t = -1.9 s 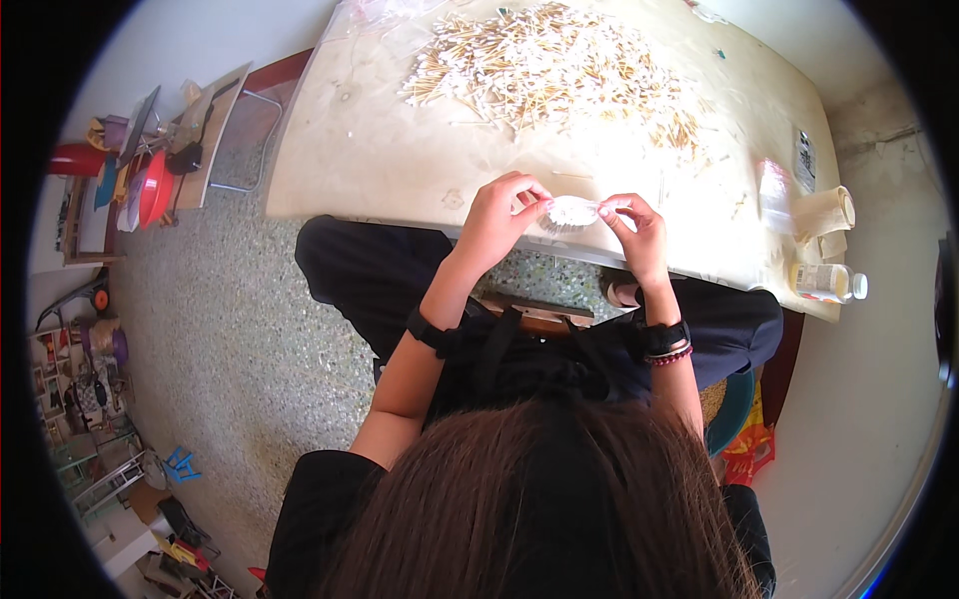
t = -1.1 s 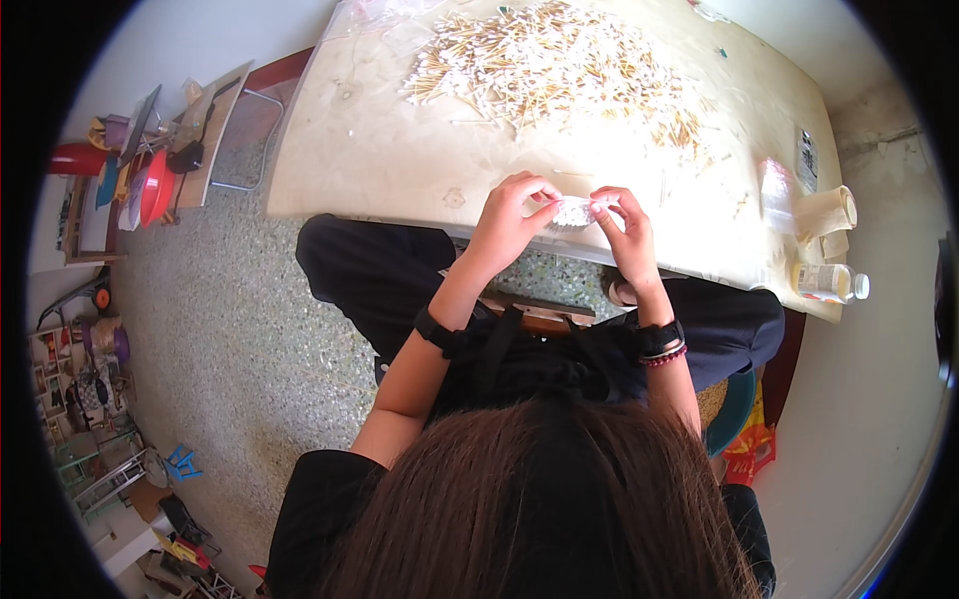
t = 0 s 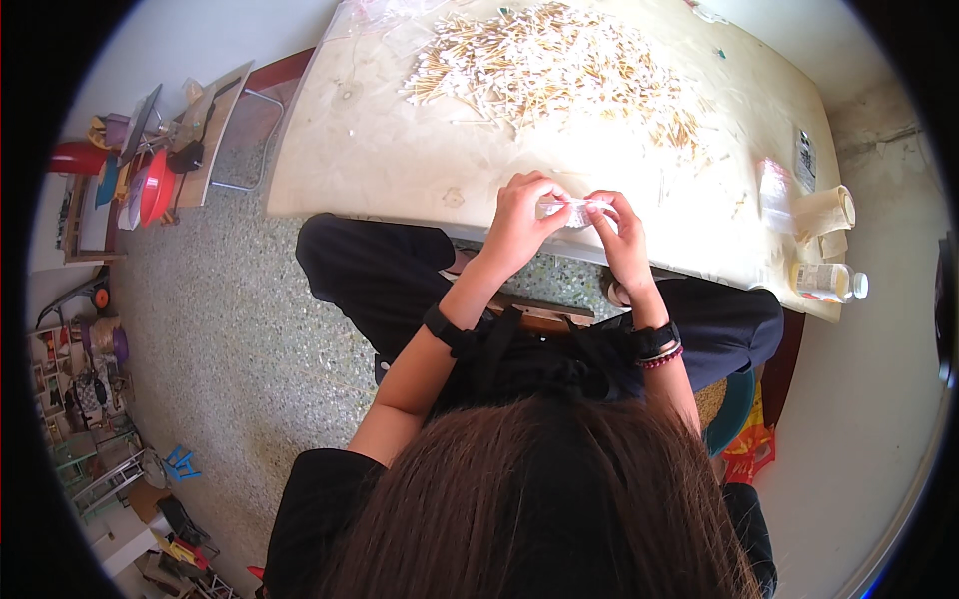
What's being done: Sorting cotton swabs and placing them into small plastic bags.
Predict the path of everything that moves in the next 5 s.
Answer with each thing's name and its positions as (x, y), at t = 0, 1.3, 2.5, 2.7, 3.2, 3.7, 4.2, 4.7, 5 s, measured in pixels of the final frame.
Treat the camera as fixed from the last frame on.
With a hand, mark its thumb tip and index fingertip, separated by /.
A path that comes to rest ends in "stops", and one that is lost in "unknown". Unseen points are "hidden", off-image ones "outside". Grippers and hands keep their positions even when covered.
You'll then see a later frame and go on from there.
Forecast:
small clear bag of cotton swabs: (574, 213) (591, 211) (577, 189) (593, 178) (412, 41) outside (332, 41) (350, 56) (350, 56)
left hand: (565, 210)/(560, 202) (571, 200)/(567, 194) (579, 207)/(572, 158) (559, 183)/(577, 154) (404, 43)/(407, 40) outside/(228, 2) (324, 39)/(322, 45) (398, 54)/(405, 30) (408, 42)/(409, 36)
right hand: (588, 210)/(588, 205) (621, 206)/(618, 204) (599, 211)/(624, 176) (620, 211)/(619, 194) (580, 223)/(575, 188) (574, 235)/(569, 220) (575, 237)/(569, 225) stops

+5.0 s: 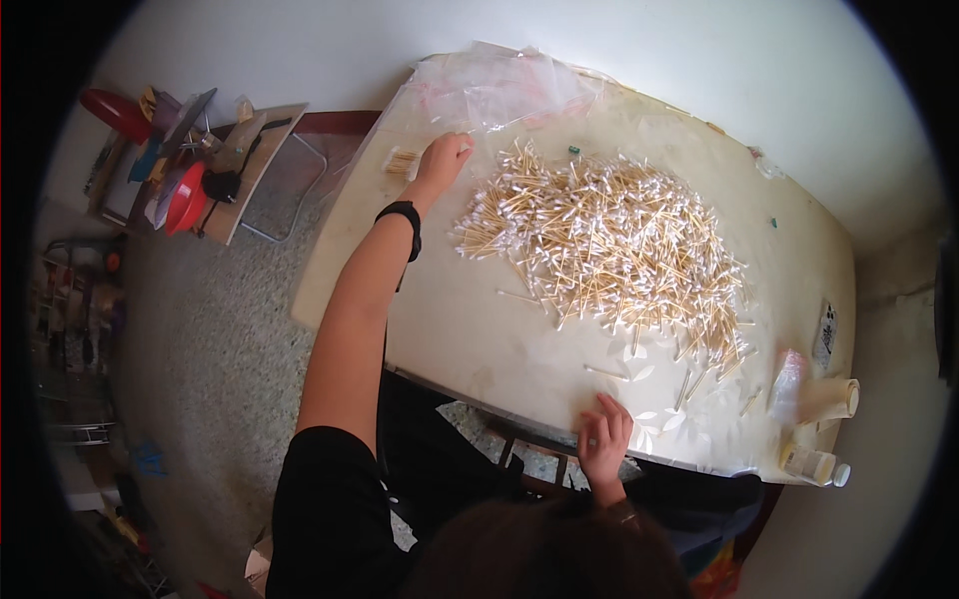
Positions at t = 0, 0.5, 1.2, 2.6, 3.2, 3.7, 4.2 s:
left hand: (468, 155)/(469, 148) (473, 96)/(479, 86) (487, 200)/(501, 179) (556, 256)/(566, 253) (566, 253)/(575, 247) (595, 252)/(602, 251) (604, 251)/(613, 253)
right hand: (590, 426)/(589, 415) (471, 448)/(462, 425) (372, 547)/(387, 540) (387, 497)/(392, 503) (483, 439)/(484, 440) (452, 496)/(457, 496) (421, 527)/(432, 529)

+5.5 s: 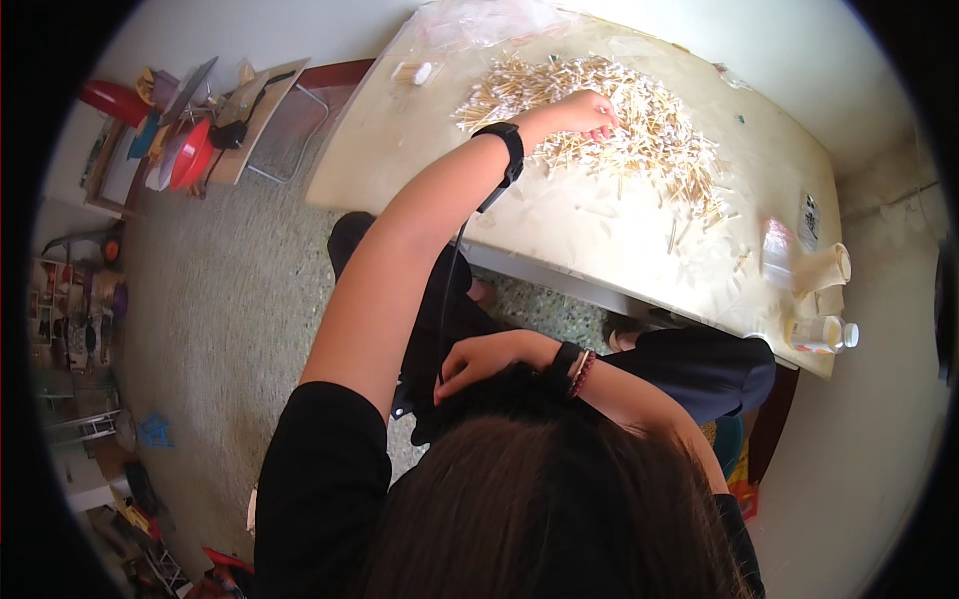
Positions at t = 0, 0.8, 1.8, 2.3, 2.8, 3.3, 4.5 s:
small bunch of cotton swabs: hidden hidden (553, 167) (570, 175) (651, 179) (679, 164) hidden
left hand: (610, 122)/(617, 127) (572, 108)/(581, 112) (541, 157)/(542, 164) (564, 170)/(567, 184) (638, 191)/(646, 182) (663, 175)/(693, 167) (640, 168)/(643, 169)
right hand: (444, 399)/(446, 403) (492, 291)/(490, 313) (560, 282)/(547, 281) (578, 187)/(591, 167) (644, 181)/(643, 165) (702, 162)/(694, 156) (439, 442)/(431, 434)

